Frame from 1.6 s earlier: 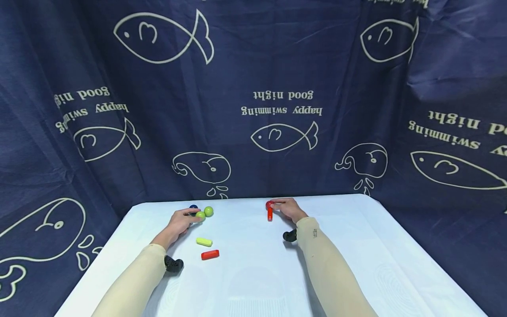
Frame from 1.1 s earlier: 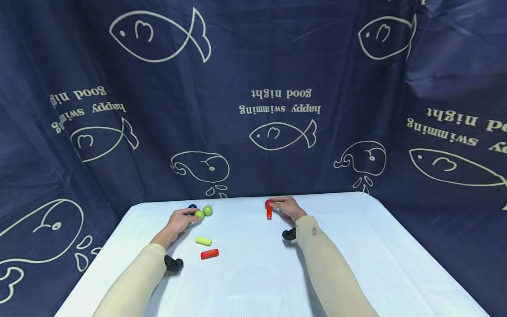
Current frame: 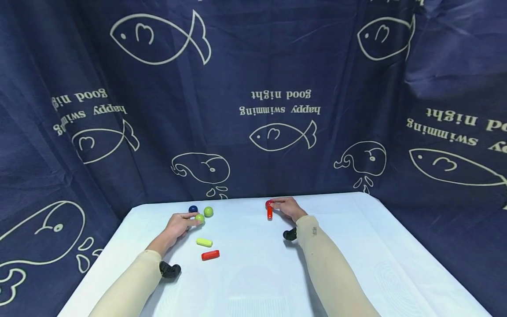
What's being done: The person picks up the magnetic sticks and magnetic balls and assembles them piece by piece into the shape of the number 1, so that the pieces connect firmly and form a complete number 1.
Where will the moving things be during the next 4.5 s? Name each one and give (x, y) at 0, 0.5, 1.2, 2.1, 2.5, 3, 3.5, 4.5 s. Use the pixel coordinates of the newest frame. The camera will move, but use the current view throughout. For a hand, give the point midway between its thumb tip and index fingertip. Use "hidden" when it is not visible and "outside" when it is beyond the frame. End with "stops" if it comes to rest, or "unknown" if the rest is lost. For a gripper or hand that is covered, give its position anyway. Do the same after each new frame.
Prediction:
green magnetic ball: (200, 218) (205, 219) (222, 218) (241, 217) (249, 219) (258, 221) (264, 223) (268, 223)
left hand: (199, 218) (204, 219) (222, 220) (241, 219) (249, 220) (259, 222) (265, 225) (269, 224)

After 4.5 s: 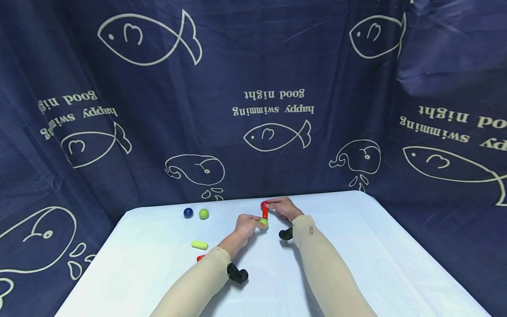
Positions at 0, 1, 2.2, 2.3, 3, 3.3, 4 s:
left hand: (265, 225) (266, 224) (266, 224) (266, 223) (265, 223) (264, 223) (255, 222)

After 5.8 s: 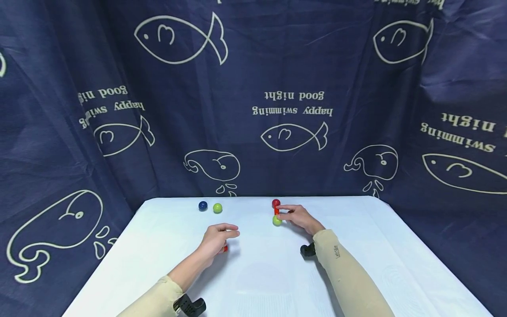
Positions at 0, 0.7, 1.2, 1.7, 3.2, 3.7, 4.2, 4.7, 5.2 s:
red magnetic stick: (223, 249) (223, 249) (223, 249) (223, 249) (224, 249) (224, 248) (232, 247) (240, 242) (248, 239)
left hand: (239, 232) (223, 236) (218, 241) (218, 244) (221, 251) (222, 250) (231, 248) (240, 245) (248, 242)

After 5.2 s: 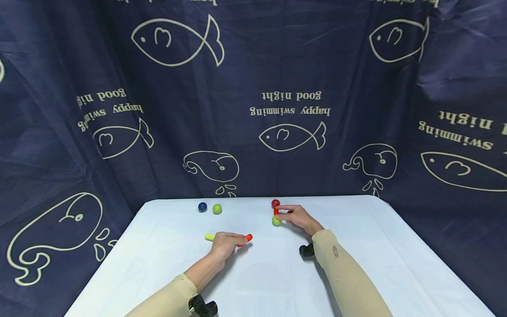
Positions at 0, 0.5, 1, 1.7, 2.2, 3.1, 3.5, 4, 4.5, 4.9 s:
red magnetic stick: (246, 240) (256, 236) (263, 233) (270, 230) (273, 228) (275, 230) stops
left hand: (247, 242) (257, 240) (264, 237) (269, 234) (273, 231) stops

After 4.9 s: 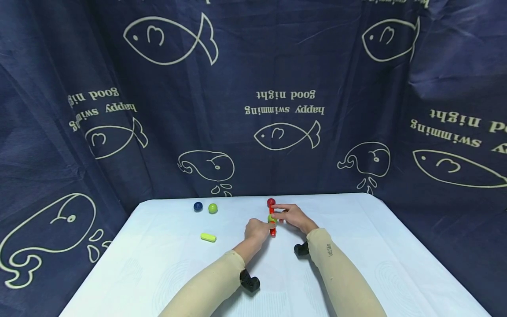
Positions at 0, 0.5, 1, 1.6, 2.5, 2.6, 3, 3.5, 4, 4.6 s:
left hand: (271, 229) (268, 228) (263, 228) (250, 221) (226, 208) (224, 208) (217, 205) (211, 205) stops

